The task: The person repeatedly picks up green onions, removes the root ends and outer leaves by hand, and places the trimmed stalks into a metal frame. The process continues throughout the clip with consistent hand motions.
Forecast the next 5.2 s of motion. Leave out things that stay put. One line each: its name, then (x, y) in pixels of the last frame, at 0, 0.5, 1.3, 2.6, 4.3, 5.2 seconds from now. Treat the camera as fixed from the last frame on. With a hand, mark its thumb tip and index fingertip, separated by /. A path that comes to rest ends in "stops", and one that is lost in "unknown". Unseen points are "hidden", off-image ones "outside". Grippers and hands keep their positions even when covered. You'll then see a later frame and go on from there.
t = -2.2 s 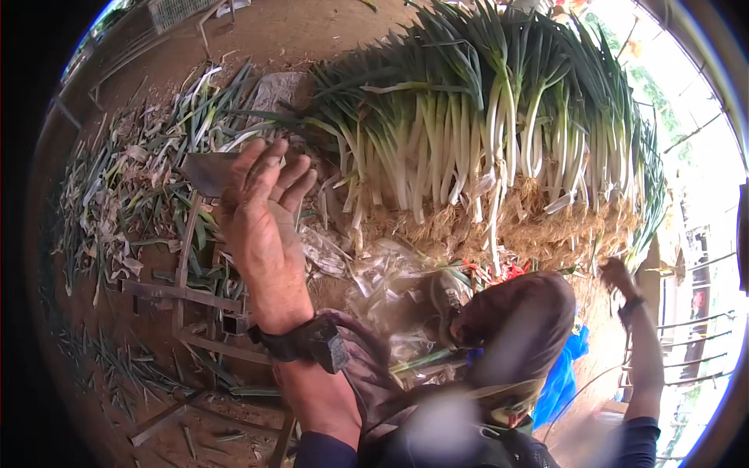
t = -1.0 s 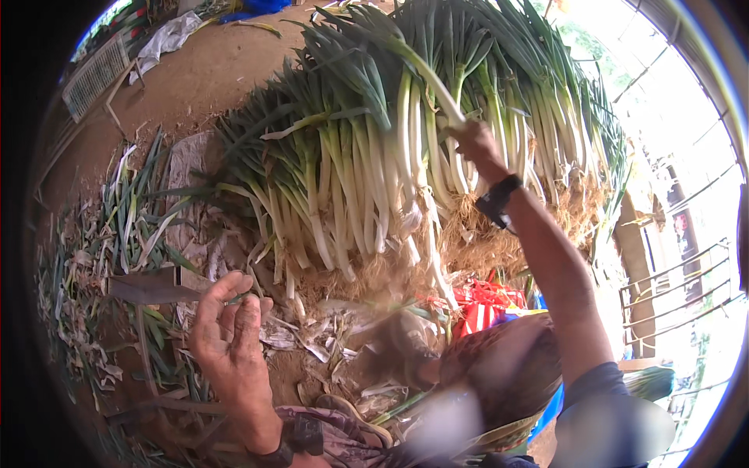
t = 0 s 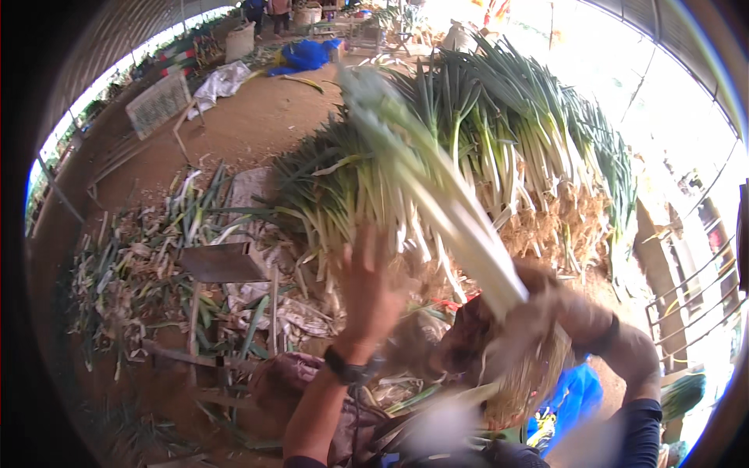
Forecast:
bunch of three green onions: (451, 211) (463, 315) (414, 253) (457, 283) (452, 256) (547, 311)
left hand: (415, 280)/(391, 232) (423, 298)/(426, 274) (404, 289)/(399, 258) (433, 294)/(440, 270) (496, 331)/(477, 294) (299, 331)/(297, 334)
right hand: (521, 312)/(489, 284) (550, 311)/(506, 297) (623, 216)/(594, 180) (594, 253)/(579, 254) (599, 256)/(523, 187) (686, 286)/(665, 260)

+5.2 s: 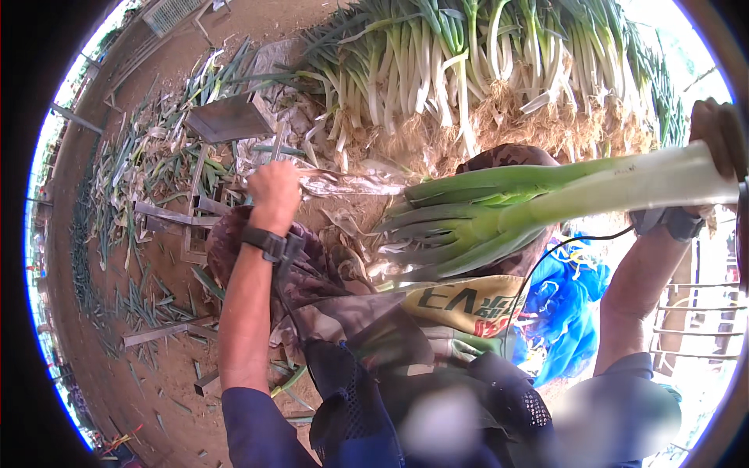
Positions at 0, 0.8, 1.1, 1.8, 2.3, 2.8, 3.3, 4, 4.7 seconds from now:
bunch of three green onions: (573, 193) (419, 75) (421, 69) (434, 81) (431, 84) (407, 35) hidden hidden (130, 274)
left hand: (287, 175)/(286, 179) (433, 104)/(420, 93) (424, 111)/(418, 107) outside unknown

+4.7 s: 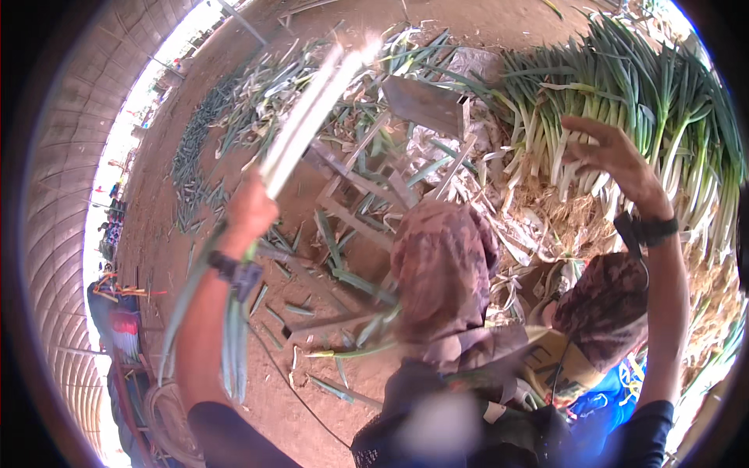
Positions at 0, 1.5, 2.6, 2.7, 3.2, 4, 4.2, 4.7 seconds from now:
bunch of three green onions: (267, 187) (354, 177) stops
bunch of green onions: hidden (624, 201) (458, 234) (454, 234) (513, 200) (533, 167) (531, 173) (517, 176)
long green onion leaf: hidden hidden (532, 160) (524, 153) (547, 120) (572, 82) (581, 90) (588, 103)
left hand: (263, 200)/(255, 172) (320, 196)/(321, 173) (449, 283)/(451, 263) (446, 283)/(448, 262) (316, 210)/(327, 193) (501, 272)/(503, 258) (502, 277)/(504, 265) (489, 259)/(505, 264)
right hand: (576, 144)/(564, 121) (596, 250)/(604, 250) (433, 337)/(416, 330) (443, 323)/(423, 319) (528, 158)/(512, 151) (542, 152)/(529, 150) (540, 164)/(527, 164) (520, 187)/(514, 186)

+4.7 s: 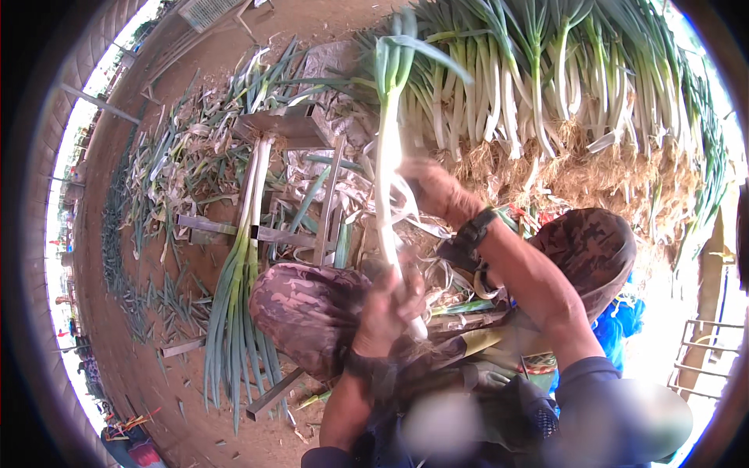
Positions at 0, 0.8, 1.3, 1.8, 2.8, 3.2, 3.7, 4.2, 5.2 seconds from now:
bunch of green onions: (386, 170) (406, 139) (416, 137) (415, 141) (394, 179) (375, 186) (393, 184) (415, 191) (325, 161)
long green onion leaf: (435, 55) (387, 172) (387, 172) (387, 172) (387, 172) (387, 172) (387, 172) (387, 172) hidden
left hand: (391, 270)/(413, 264) (422, 238)/(426, 237) (440, 238)/(441, 237) (445, 236)/(443, 236) (421, 229)/(427, 225) (402, 230)/(401, 227) (422, 234)/(421, 234) (448, 239)/(449, 235) (330, 267)/(306, 204)
right hand: (397, 177)/(390, 178) (518, 135)/(519, 137) (551, 112)/(560, 100) (558, 83)/(561, 93) (425, 259)/(427, 256) (490, 137)/(493, 137) (594, 121)/(602, 124) (490, 191)/(503, 173) (342, 195)/(320, 135)

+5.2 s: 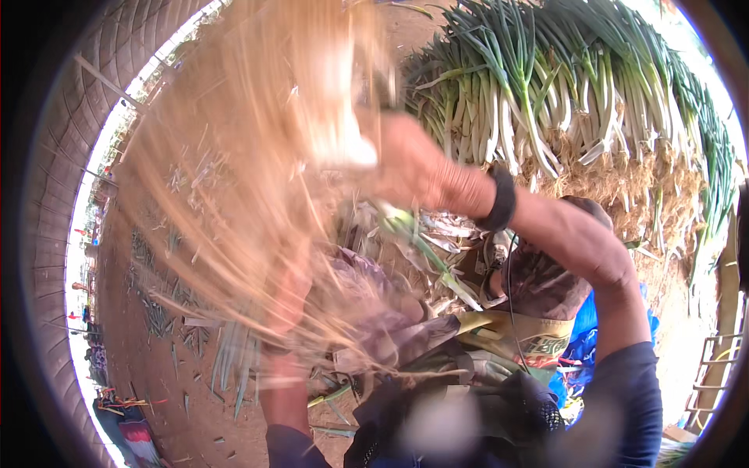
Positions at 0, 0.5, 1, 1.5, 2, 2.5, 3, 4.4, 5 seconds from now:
bunch of green onions: (339, 146) (415, 116) (422, 133) (441, 172) (448, 148) (448, 184) (463, 191) (288, 140) (76, 325)
left hand: (337, 217)/(327, 183) (415, 151)/(411, 134) (436, 186)/(436, 170) (438, 208)/(444, 199) (467, 192)/(426, 150) (458, 224)/(457, 198) (460, 239)/(472, 199) (334, 146)/(320, 118) (64, 298)/(46, 272)
right hand: (346, 162)/(335, 126) (392, 24)/(373, 3) (422, 62)/(405, 36) (436, 109)/(416, 90) (419, 99)/(415, 99) (496, 44)/(490, 33) (528, 44)/(544, 51) (572, 59)/(569, 39) (329, 128)/(327, 128)

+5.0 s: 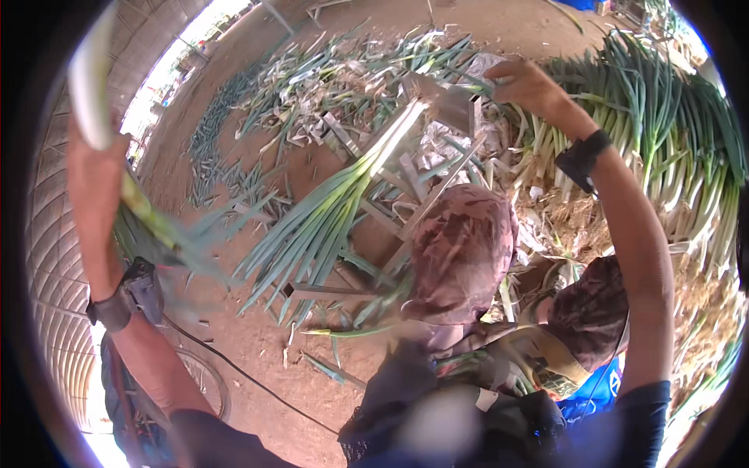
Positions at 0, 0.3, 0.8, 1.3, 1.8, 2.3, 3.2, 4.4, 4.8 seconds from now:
bunch of green onions: (111, 170) (317, 175) (408, 153) (404, 153) (400, 146) (404, 144) (419, 155) stops
pair of green onions: hidden hidden hidden hidden hidden hidden (675, 176) (670, 171) (609, 153)
left hand: (109, 137)/(97, 104) (308, 184)/(307, 154) (401, 194)/(396, 163) (391, 202)/(384, 167) (389, 202)/(389, 168) (390, 199)/(387, 161) (360, 200)/(363, 183) (549, 265)/(563, 244) (580, 251)/(589, 239)
right hand: (494, 90)/(488, 89) (467, 161)/(461, 156) (411, 154)/(413, 164) (402, 152)/(405, 159) (398, 149)/(400, 132) (407, 160)/(415, 142) (568, 180)/(570, 173) (654, 200)/(655, 205) (609, 201)/(618, 202)

